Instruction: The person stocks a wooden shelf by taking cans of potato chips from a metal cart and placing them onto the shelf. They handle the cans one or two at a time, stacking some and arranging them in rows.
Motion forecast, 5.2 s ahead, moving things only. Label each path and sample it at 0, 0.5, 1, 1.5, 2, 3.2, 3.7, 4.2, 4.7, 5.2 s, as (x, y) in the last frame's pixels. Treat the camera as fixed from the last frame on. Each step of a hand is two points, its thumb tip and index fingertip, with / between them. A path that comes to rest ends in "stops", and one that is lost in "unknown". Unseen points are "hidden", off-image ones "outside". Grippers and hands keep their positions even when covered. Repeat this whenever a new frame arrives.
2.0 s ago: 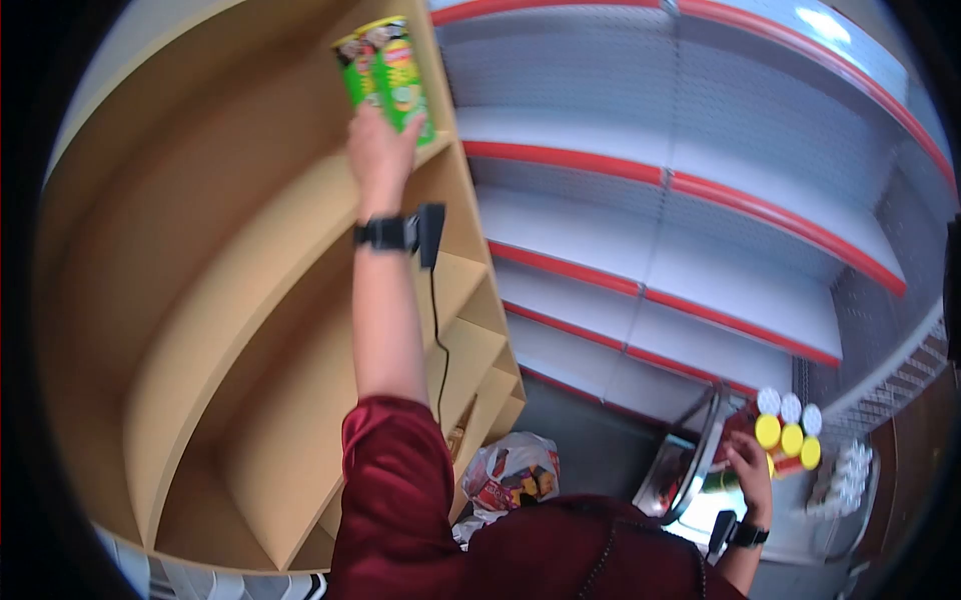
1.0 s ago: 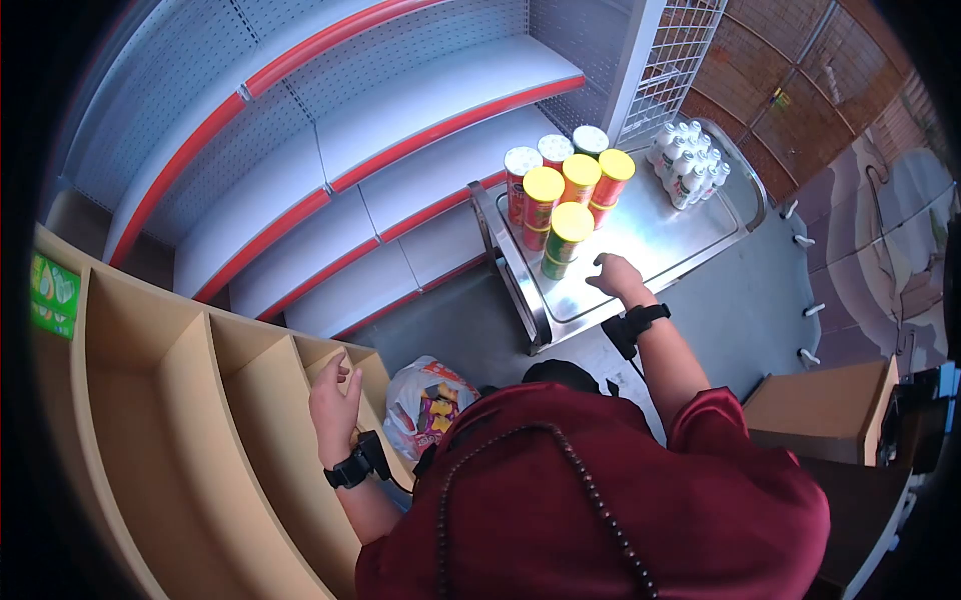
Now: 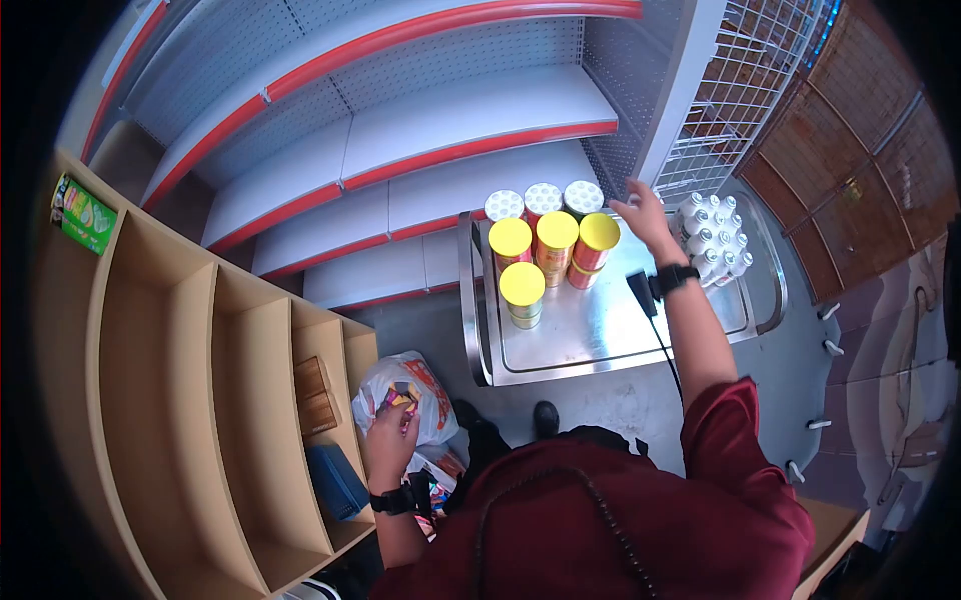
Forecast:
short green chip can with yellow lid: (522, 291) (522, 291) (522, 291) (522, 291) (522, 291) (522, 291) (522, 291) (523, 291) (531, 297) (557, 223)
left hand: (416, 417)/(408, 405) (415, 425)/(407, 413) (415, 430)/(406, 417) (406, 441)/(395, 438) (409, 457)/(399, 449) (430, 431)/(418, 418) (427, 418)/(419, 405) (426, 425)/(417, 412) (410, 449)/(398, 436) (445, 370)/(431, 344)
right hand: (610, 204)/(626, 179) (589, 190)/(589, 164) (580, 201)/(579, 175) (585, 175)/(590, 149) (616, 229)/(613, 219) (636, 249)/(635, 242) (624, 276)/(624, 269) (525, 331)/(538, 288) (525, 328)/(539, 294) (544, 309)/(538, 263)

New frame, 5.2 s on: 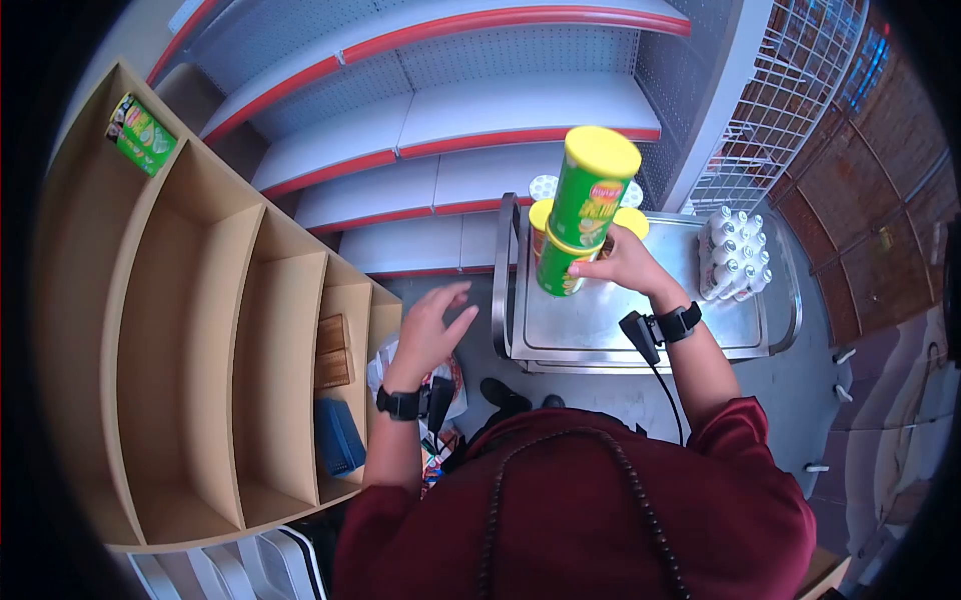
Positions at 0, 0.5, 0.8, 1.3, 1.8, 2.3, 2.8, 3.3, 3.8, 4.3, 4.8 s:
short green chip can with yellow lid: (565, 264) (553, 233) (536, 304) (520, 329) (461, 344) (296, 280) (176, 192) (133, 182) stops
short green chip can with yellow lid: (592, 187) (579, 197) (572, 202) (476, 227) (364, 299) (187, 352) (156, 396) (163, 417) (157, 380) (159, 357) (161, 362)
left hand: (473, 312)/(465, 288) (576, 183)/(595, 160) (563, 281)/(578, 238) (504, 305)/(493, 255) (424, 346)/(381, 273) (235, 357)/(220, 348) (189, 405)/(176, 401) (193, 427)/(183, 427) (188, 392)/(179, 397) (190, 370)/(180, 376) (193, 376)/(183, 382)
right hand: (571, 269)/(572, 232) (545, 220)/(542, 169) (546, 319)/(536, 278) (541, 321)/(514, 297) (474, 320)/(453, 311) (317, 296)/(275, 253) (168, 182)/(184, 175) (124, 181)/(137, 161) (135, 211)/(137, 168) stops

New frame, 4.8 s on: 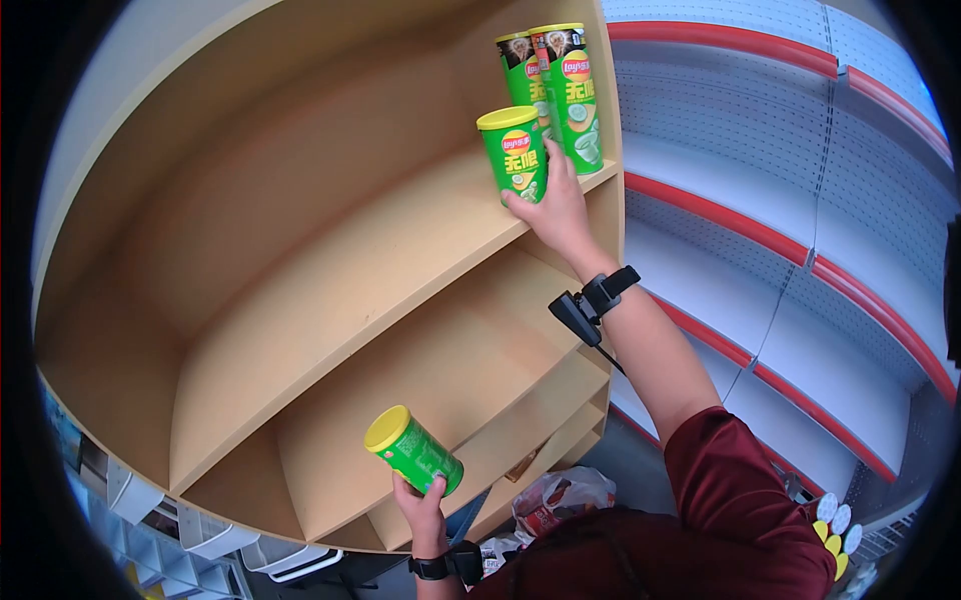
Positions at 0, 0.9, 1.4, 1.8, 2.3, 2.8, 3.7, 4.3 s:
short green chip can with yellow lid: (517, 156) (386, 230) (299, 291) (293, 294) (342, 259) stops
short green chip can with yellow lid: (414, 451) (382, 496) (360, 530) (348, 528) (161, 355) (193, 215) (234, 206) (240, 201)
left hand: (440, 477)/(408, 454) (416, 519)/(378, 494) (396, 551)/(360, 527) (384, 549)/(346, 523) (185, 393)/(172, 356) (222, 220)/(211, 223) (254, 224)/(240, 216) (266, 226)/(257, 230)
right hand: (508, 194)/(550, 140) (387, 279)/(415, 203) (305, 343)/(325, 265) (300, 350)/(316, 269) (368, 301)/(388, 283) stops

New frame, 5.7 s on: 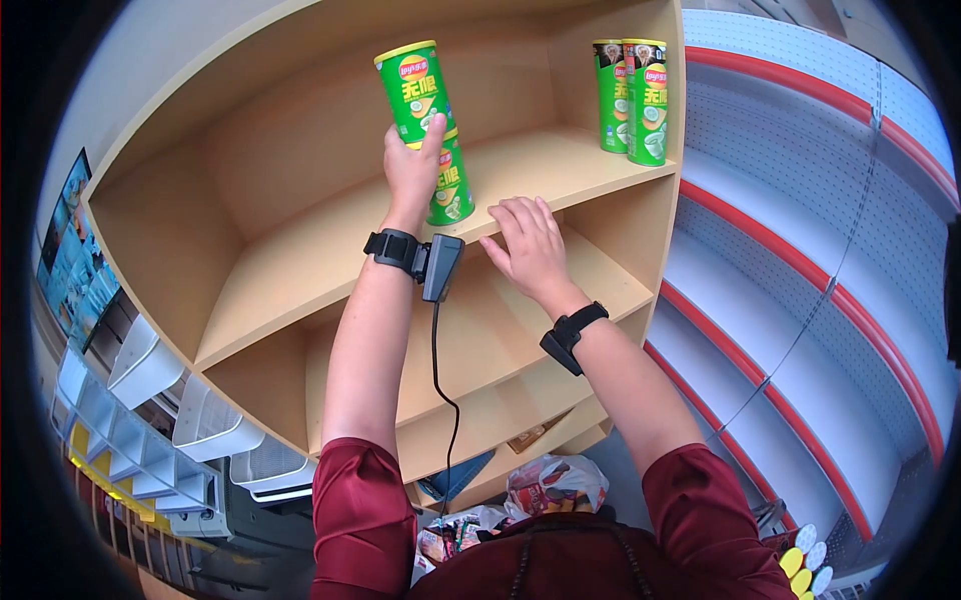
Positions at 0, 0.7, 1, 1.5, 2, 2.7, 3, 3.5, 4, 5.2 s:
stack of two pink chip cans: (788, 564) (788, 564) (788, 564) (788, 564) (788, 564) (782, 564) (787, 574) (837, 548) (760, 454) (633, 315)
left hand: (441, 116)/(423, 123) (397, 125)/(356, 119) (471, 318)/(469, 312) (537, 441)/(536, 438) (579, 436)/(578, 433) (550, 432)/(550, 428) (566, 431)/(566, 427) (591, 429)/(591, 426) (619, 447)/(627, 417) (615, 383)/(586, 329)
right hand: (485, 238)/(496, 209) (488, 248)/(497, 209) (564, 362)/(572, 328) (713, 534)/(723, 525) (726, 581)/(742, 587) (754, 557)/(766, 570) (753, 571)/(770, 577) (793, 548)/(821, 539) (698, 461)/(728, 425) (607, 361)/(609, 322)

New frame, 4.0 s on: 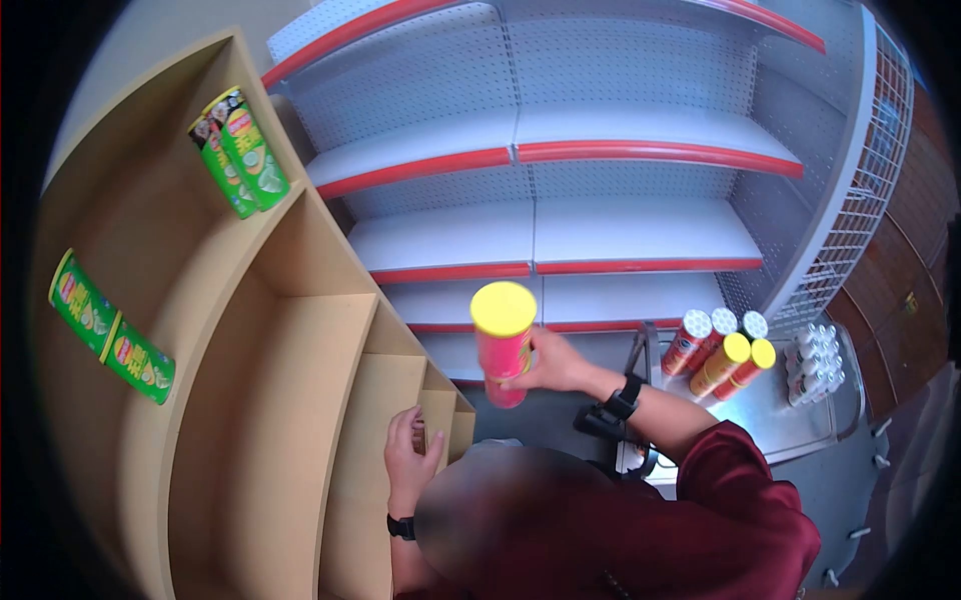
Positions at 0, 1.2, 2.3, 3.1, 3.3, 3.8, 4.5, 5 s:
stack of two pink chip cans: (505, 352) (328, 359) (175, 219) (148, 277) (147, 278) (145, 286) stops
left hand: (439, 435)/(418, 410) (381, 396)/(323, 377) (162, 376)/(117, 379) (162, 365)/(103, 383) stops
right hand: (506, 386)/(503, 336) (349, 390)/(332, 356) (155, 234)/(160, 217) (153, 316)/(149, 272) (170, 332)/(162, 298) stops

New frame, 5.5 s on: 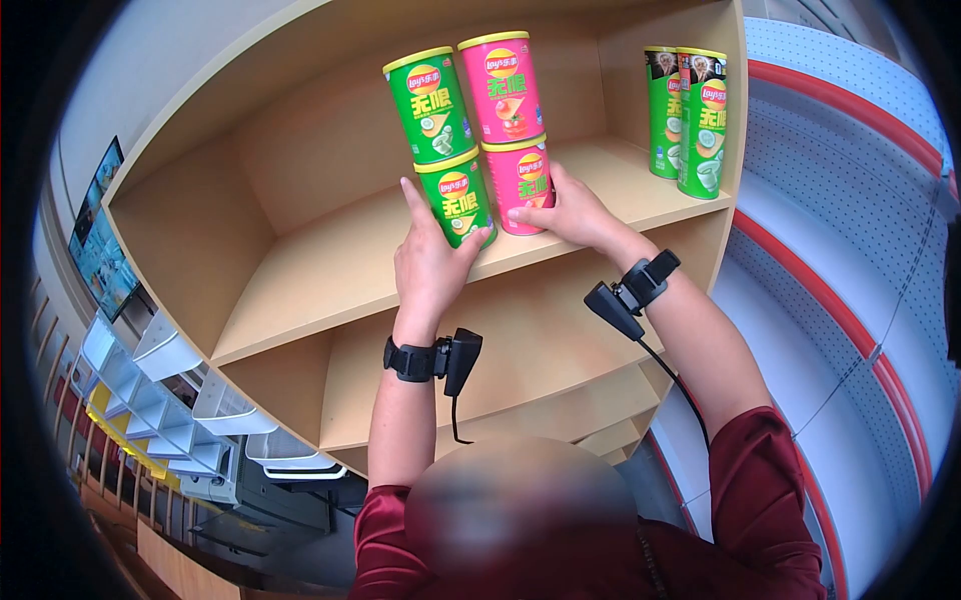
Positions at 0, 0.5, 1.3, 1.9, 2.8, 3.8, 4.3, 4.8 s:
stack of two red chip cans: hidden hidden hidden hidden outside hidden (756, 560) (642, 468)
right hand: (511, 214)/(528, 175) (510, 217)/(528, 175) (695, 433)/(709, 417) outside outside unknown

